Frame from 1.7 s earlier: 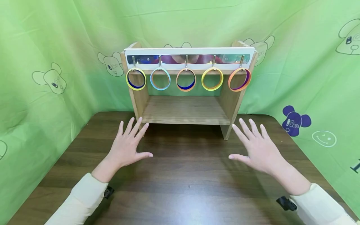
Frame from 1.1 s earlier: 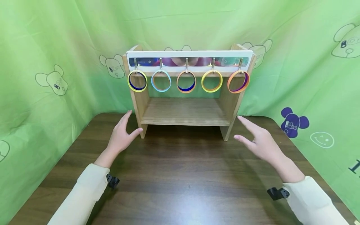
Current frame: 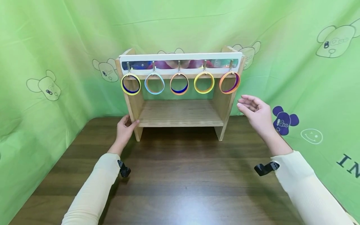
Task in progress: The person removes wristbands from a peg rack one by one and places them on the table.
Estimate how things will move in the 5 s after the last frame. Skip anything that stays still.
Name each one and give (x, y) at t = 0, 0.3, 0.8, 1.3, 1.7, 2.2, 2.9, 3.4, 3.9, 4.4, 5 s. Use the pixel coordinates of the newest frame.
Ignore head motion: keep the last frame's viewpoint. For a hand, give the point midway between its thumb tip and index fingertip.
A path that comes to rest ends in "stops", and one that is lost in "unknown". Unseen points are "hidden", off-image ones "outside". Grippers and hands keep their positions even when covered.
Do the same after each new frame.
orange wristband: (229, 83) (229, 83) (229, 83) (229, 83) (228, 83) (230, 83) (232, 83) (231, 82) (232, 77) (223, 90) (197, 117)
right hand: (248, 100) (249, 97) (248, 89) (244, 87) (242, 87) (244, 86) (249, 85) (250, 82) (249, 79) (240, 90) (215, 114)

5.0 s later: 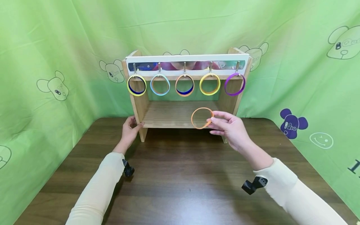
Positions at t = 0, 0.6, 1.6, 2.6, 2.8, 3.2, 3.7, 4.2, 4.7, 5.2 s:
orange wristband: (202, 118) (181, 136) (163, 150) (160, 154) stops
right hand: (221, 116) (198, 133) (180, 148) (175, 152) (175, 152) (175, 152) (175, 152) (180, 146) (194, 137) (213, 121)

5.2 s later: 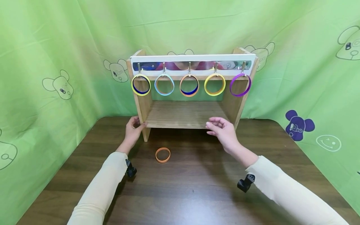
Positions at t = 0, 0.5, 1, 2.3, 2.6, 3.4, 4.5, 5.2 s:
purple wristband: (240, 86) (240, 86) (240, 86) (241, 85) (242, 85) (248, 80) (221, 106) (205, 126)
right hand: (217, 122) (232, 112) (247, 102) (254, 90) (255, 89) (263, 85) (239, 109) (223, 127)

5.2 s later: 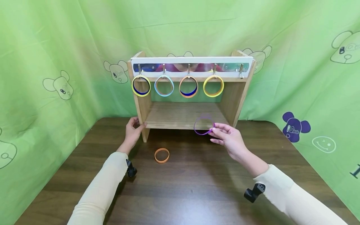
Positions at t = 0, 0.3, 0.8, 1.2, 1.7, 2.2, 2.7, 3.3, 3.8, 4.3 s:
purple wristband: (204, 126) (199, 133) (190, 144) (184, 150) (180, 155) stops
right hand: (222, 127) (216, 134) (206, 145) (201, 150) (197, 153) (195, 154) (195, 154) (195, 155) (198, 150) (206, 133)

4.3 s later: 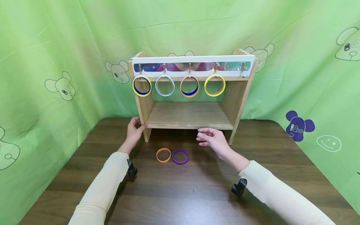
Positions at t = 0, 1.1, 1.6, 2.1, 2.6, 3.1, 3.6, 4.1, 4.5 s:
yellow wristband: (215, 85) (215, 85) (215, 85) (215, 84) (218, 81) (222, 78) (220, 86) (217, 97) (213, 111)
right hand: (208, 133) (230, 95) (230, 92) (231, 91) (234, 87) (238, 84) (237, 90) (237, 99) (232, 111)

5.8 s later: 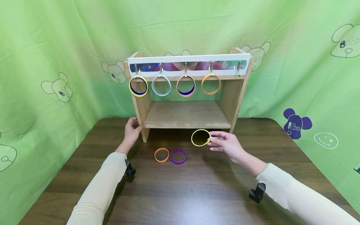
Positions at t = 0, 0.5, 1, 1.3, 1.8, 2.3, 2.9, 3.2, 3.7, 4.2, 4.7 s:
yellow wristband: (201, 137) (200, 146) (199, 153) (198, 154) stops
right hand: (218, 137) (217, 146) (216, 151) (215, 152) (215, 153) (214, 154) (214, 154) (215, 154) (216, 142) (217, 121) (220, 104)

